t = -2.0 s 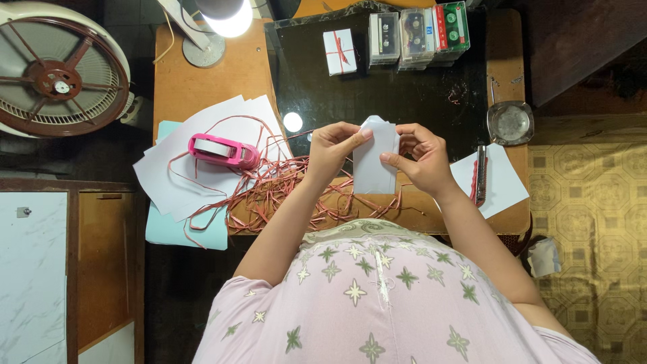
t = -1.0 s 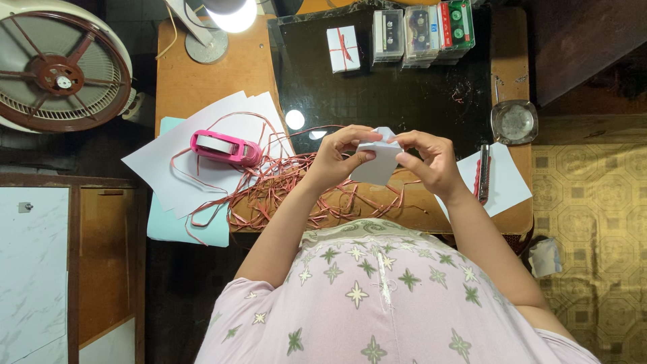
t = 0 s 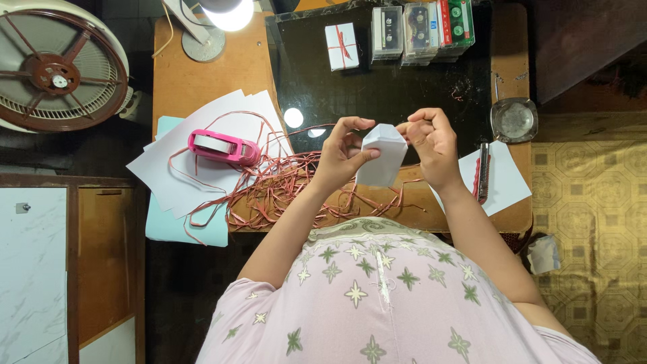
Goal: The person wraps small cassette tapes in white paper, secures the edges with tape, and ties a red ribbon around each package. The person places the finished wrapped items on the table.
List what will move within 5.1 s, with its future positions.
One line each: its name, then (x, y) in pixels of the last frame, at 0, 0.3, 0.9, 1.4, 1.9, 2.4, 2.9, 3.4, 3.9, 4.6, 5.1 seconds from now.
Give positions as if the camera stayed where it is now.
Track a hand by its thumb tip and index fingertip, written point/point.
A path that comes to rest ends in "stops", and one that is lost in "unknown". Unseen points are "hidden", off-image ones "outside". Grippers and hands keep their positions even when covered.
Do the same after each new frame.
cassette wrapped in plain white paper: (381, 157) (380, 155) (377, 160) (380, 161) (380, 158) (373, 145) (372, 148) (373, 152) (373, 152) (371, 145) (368, 144)
left hand: (377, 153)/(370, 130) (376, 151)/(374, 129) (374, 154)/(381, 141) (372, 143)/(376, 138) (373, 147)/(373, 140) (369, 143)/(367, 136) (362, 149)/(364, 144) (363, 155)/(369, 145) (374, 151)/(369, 146) (367, 156)/(360, 143) (366, 144)/(357, 133)
right hand: (412, 128)/(412, 121) (395, 145)/(404, 126) (392, 146)/(389, 148) (390, 146)/(398, 133) (390, 143)/(393, 134) (382, 142)/(384, 141) (383, 152)/(384, 150) (383, 155)/(385, 154) (382, 156)/(385, 155) (382, 146)/(384, 145) (379, 143)/(384, 143)

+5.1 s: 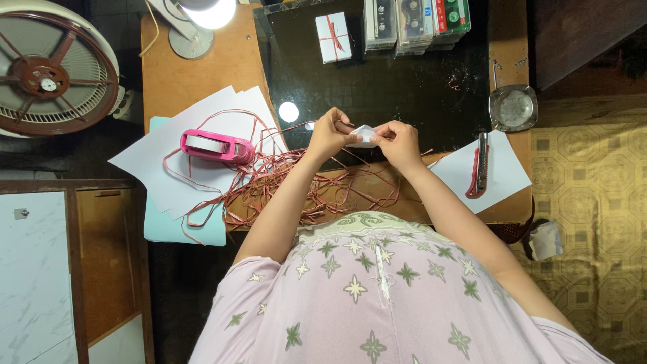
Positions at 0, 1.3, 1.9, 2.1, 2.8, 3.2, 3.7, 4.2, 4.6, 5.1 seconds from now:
left hand: (359, 138)/(350, 127) (366, 134)/(365, 128) (369, 115)/(370, 104) (360, 129)/(363, 119) (362, 125)/(365, 123) (349, 141)/(356, 143) (352, 143)/(358, 130) (357, 133)/(361, 128) (355, 136)/(361, 128) (364, 133)/(357, 128)
right hand: (372, 137)/(378, 136) (377, 120)/(374, 122) (378, 132)/(377, 127) (378, 130)/(378, 124) (380, 127)/(376, 124) (373, 143)/(372, 140) (381, 141)/(378, 131) (378, 133)/(372, 128) (372, 132)/(370, 128) (371, 135)/(369, 130)

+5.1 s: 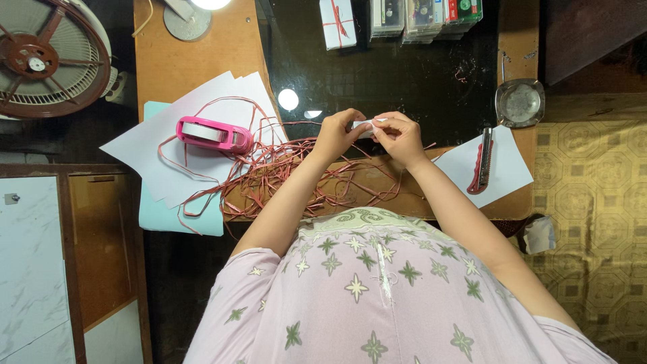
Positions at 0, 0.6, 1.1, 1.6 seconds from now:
cassette wrapped in plain white paper: (364, 129) (369, 133) (350, 147) (296, 167)
left hand: (368, 126)/(361, 121) (359, 133)/(367, 117) (350, 136)/(344, 123) (292, 154)/(289, 154)
right hand: (375, 128)/(373, 124) (373, 130)/(373, 117) (359, 135)/(360, 133) (313, 139)/(313, 134)

